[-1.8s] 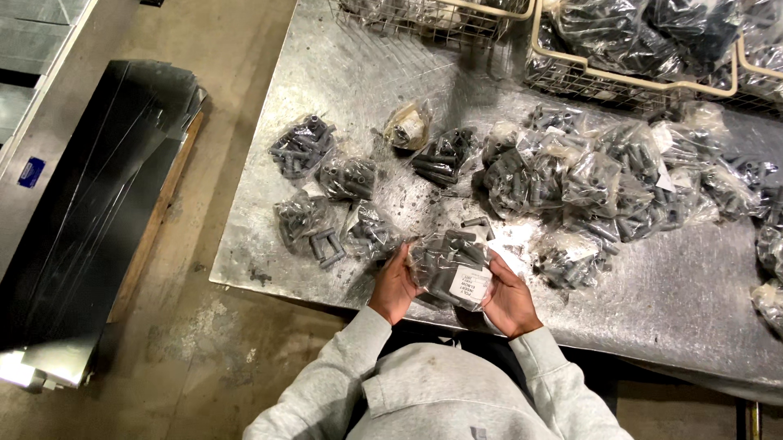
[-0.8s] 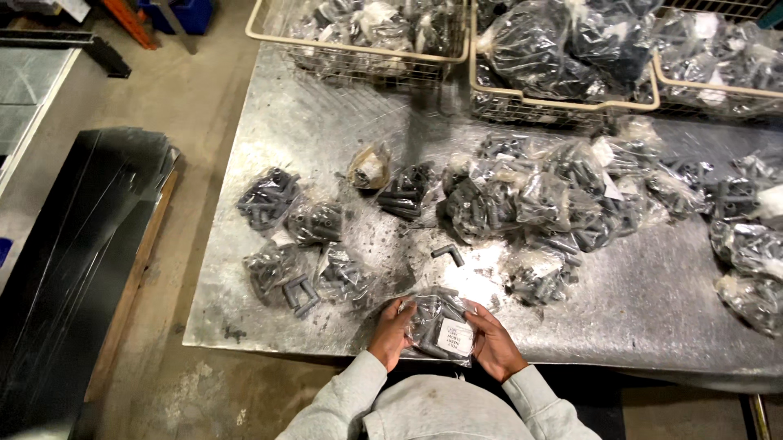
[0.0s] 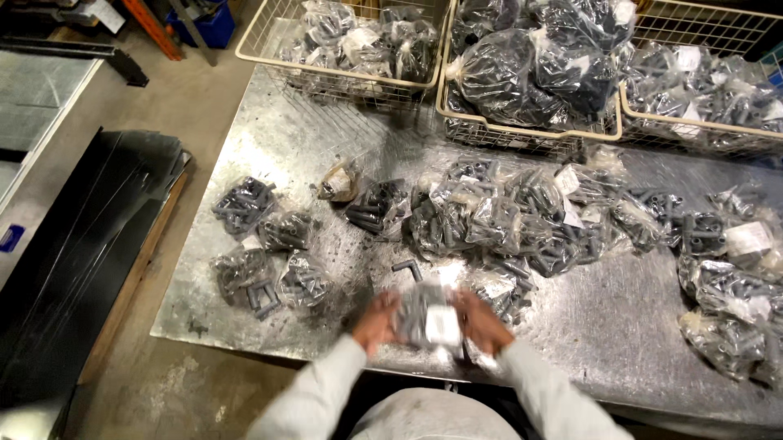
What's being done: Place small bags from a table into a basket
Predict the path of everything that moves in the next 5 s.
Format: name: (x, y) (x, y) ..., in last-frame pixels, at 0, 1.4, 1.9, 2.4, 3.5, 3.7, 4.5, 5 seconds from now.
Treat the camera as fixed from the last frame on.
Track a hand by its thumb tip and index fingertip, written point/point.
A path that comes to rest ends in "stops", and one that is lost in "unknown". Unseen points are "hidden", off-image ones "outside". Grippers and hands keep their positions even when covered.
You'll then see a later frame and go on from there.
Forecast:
clear bag of grey elbow fittings: (434, 229) (439, 231) (459, 272) (428, 308) hidden hidden hidden hidden
labelled bag of dark fittings: (377, 208) (377, 208) (377, 208) (377, 208) (386, 206) (389, 240) (442, 273) (551, 328)
left hand: (403, 294)/(402, 289) (408, 225)/(405, 220) (414, 259)/(418, 247) (397, 293)/(398, 294) (360, 210)/(364, 203) (365, 227)/(368, 220) (425, 230)/(448, 255) (537, 309)/(535, 300)
right hand: (445, 290)/(438, 291) (484, 267)/(457, 267) (471, 272)/(464, 266) (447, 295)/(442, 294) (427, 261)/(428, 248) (421, 256)/(424, 247) (486, 284)/(482, 285) (582, 340)/(573, 323)

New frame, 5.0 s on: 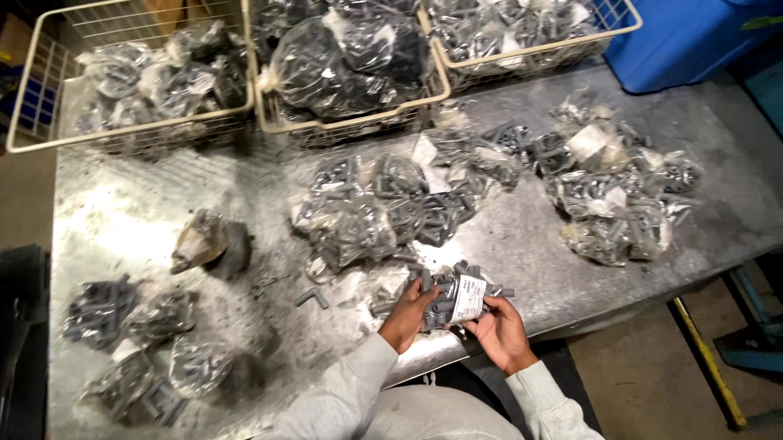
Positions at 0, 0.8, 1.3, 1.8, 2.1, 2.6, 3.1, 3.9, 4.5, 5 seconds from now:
clear bag of grey elbow fittings: (440, 218) (441, 212) (441, 209) (474, 242) (481, 247) (498, 260) (493, 257) (342, 333) hidden hidden
knotted clear bag of grey fittings: (201, 364) (201, 364) (201, 364) (201, 364) (201, 364) (201, 364) (201, 364) (201, 364) (201, 364) (209, 344)
left hand: (437, 287)/(437, 276) (469, 215)/(456, 191) (448, 230)/(452, 215) (447, 231)/(449, 217) (464, 245)/(459, 232) (481, 273)/(488, 246) (474, 264)/(469, 248) (327, 341)/(328, 335) (81, 242)/(128, 241) (228, 350)/(209, 329)
right hand: (484, 298)/(474, 284) (550, 176)/(549, 162) (492, 264)/(481, 259) (499, 247)/(492, 233) (512, 250)/(504, 237) (525, 254)/(506, 245) (518, 262)/(510, 248) (359, 316)/(359, 317) (191, 174)/(183, 153) (277, 338)/(274, 322)

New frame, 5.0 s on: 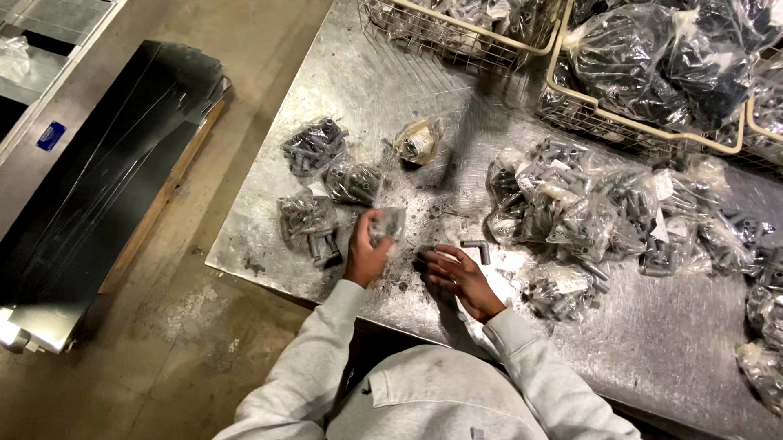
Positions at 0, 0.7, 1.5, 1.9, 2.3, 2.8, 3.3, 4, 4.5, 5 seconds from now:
knotted clear bag of grey fittings: (382, 229) (462, 256) (531, 286) (513, 301) hidden hidden hidden hidden hidden hidden
cloudy labelled bag of grey fittings: (581, 224) (581, 224) (581, 224) (581, 224) (573, 222) (564, 219) (607, 246) (579, 286) (563, 294) (496, 299)
left hand: (391, 244)/(383, 217) (436, 242)/(441, 222) (510, 272)/(510, 253) (484, 288)/(484, 275) (527, 47)/(483, 10) (554, 223)/(551, 187) (579, 234)/(582, 232) (544, 279)/(542, 262) (527, 267)/(524, 259) (473, 276)/(465, 275)
right hand: (440, 261)/(436, 247) (491, 268)/(492, 253) (556, 295)/(561, 284) (538, 298)/(536, 287) (685, 49)/(652, 44) (608, 232)/(591, 226) (594, 277)/(566, 275) (625, 271)/(578, 245) (613, 282)/(586, 267) (518, 272)/(513, 274)

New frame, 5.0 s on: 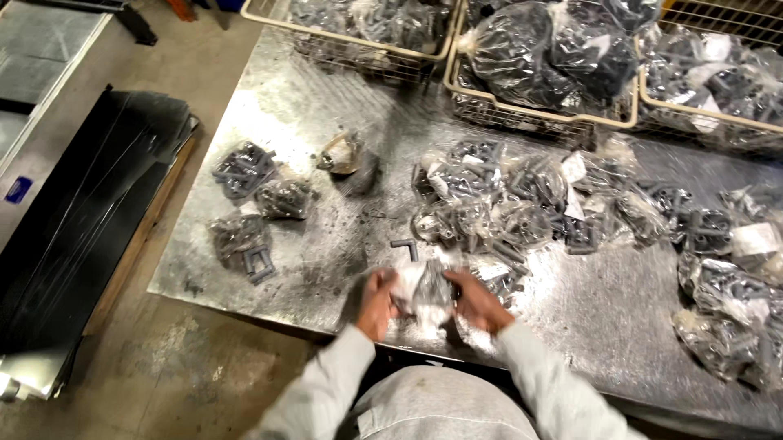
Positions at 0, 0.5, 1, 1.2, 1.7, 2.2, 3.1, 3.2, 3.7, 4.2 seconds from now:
labelled clear bag of grey fittings: (462, 225) (462, 225) (476, 228) (491, 230) (459, 250) (443, 260) (405, 285) (399, 272) (328, 36) hidden
left hand: (395, 271)/(391, 271) (404, 136)/(416, 134) (471, 231)/(472, 218) (465, 232)/(467, 232) (434, 252)/(433, 256) (405, 253)/(411, 259) (386, 282)/(383, 276) (391, 263)/(382, 256) (282, 169)/(274, 137) (304, 210)/(292, 192)
right hand: (438, 262)/(444, 266) (534, 72)/(534, 63) (493, 261)/(481, 260) (525, 246)/(489, 246) (506, 236)/(492, 226) (484, 253)/(480, 240) (431, 279)/(434, 267) (421, 263)/(422, 246) (424, 91)/(423, 80) (387, 262)/(383, 254)

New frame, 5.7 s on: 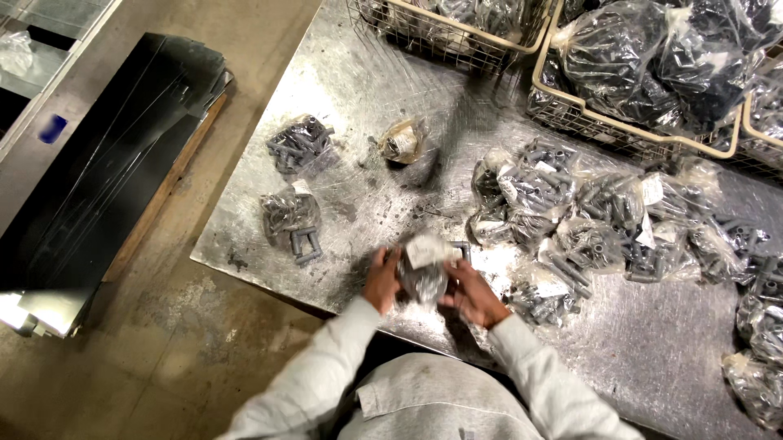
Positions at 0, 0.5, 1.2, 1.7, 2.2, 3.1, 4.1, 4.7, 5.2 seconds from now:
small labelled bag of grey fittings: (289, 213) (289, 213) (295, 202) (406, 231) (414, 244) (474, 92) hidden hidden hidden
yellowed bag of fittings: (403, 141) (403, 141) (403, 141) (403, 141) (403, 141) hidden (438, 173) (529, 239) (609, 287)
left hand: (407, 242)/(398, 242) (299, 68)/(290, 44) (297, 203)/(292, 204) (380, 221)/(356, 198) (381, 223)/(398, 214) (409, 65)/(411, 39) (407, 175)/(408, 160) (493, 248)/(488, 224) (574, 273)/(578, 260)
right hand: (443, 259)/(443, 263) (487, 27)/(481, 31) (398, 246)/(392, 240) (429, 223)/(421, 227) (484, 239)/(444, 236) (562, 100)/(525, 81) (473, 235)/(457, 227) (572, 258)/(544, 241) (633, 317)/(644, 305)

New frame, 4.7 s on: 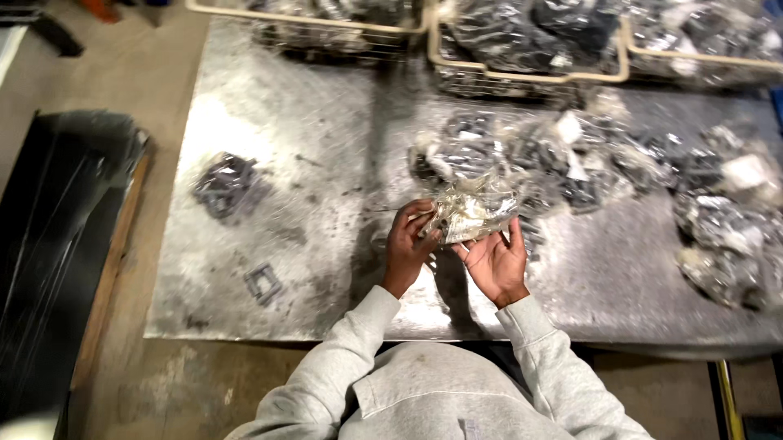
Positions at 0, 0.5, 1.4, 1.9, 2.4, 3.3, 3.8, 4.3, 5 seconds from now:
yellowed bag of fittings: (472, 210) (561, 230) hidden hidden (642, 9) (642, 9) (642, 9) hidden hidden
labelled clear bag of grey fittings: (529, 196) (529, 196) (529, 196) (529, 196) (506, 198) (401, 235) (373, 256) (374, 270) (320, 63)
left hand: (441, 230)/(430, 208) (523, 228)/(523, 215) (727, 9)/outside (477, 223)/(477, 205) (456, 219)/(459, 217) (381, 233)/(370, 212) (362, 227)/(365, 220) (344, 254)/(345, 255) (244, 96)/(233, 62)
right hand: (515, 215)/(486, 208) (586, 251)/(592, 237) outside (537, 205)/(540, 203) (515, 213)/(534, 189) (432, 247)/(436, 244) (389, 257)/(393, 253) (392, 262)/(396, 267) (389, 50)/(365, 59)

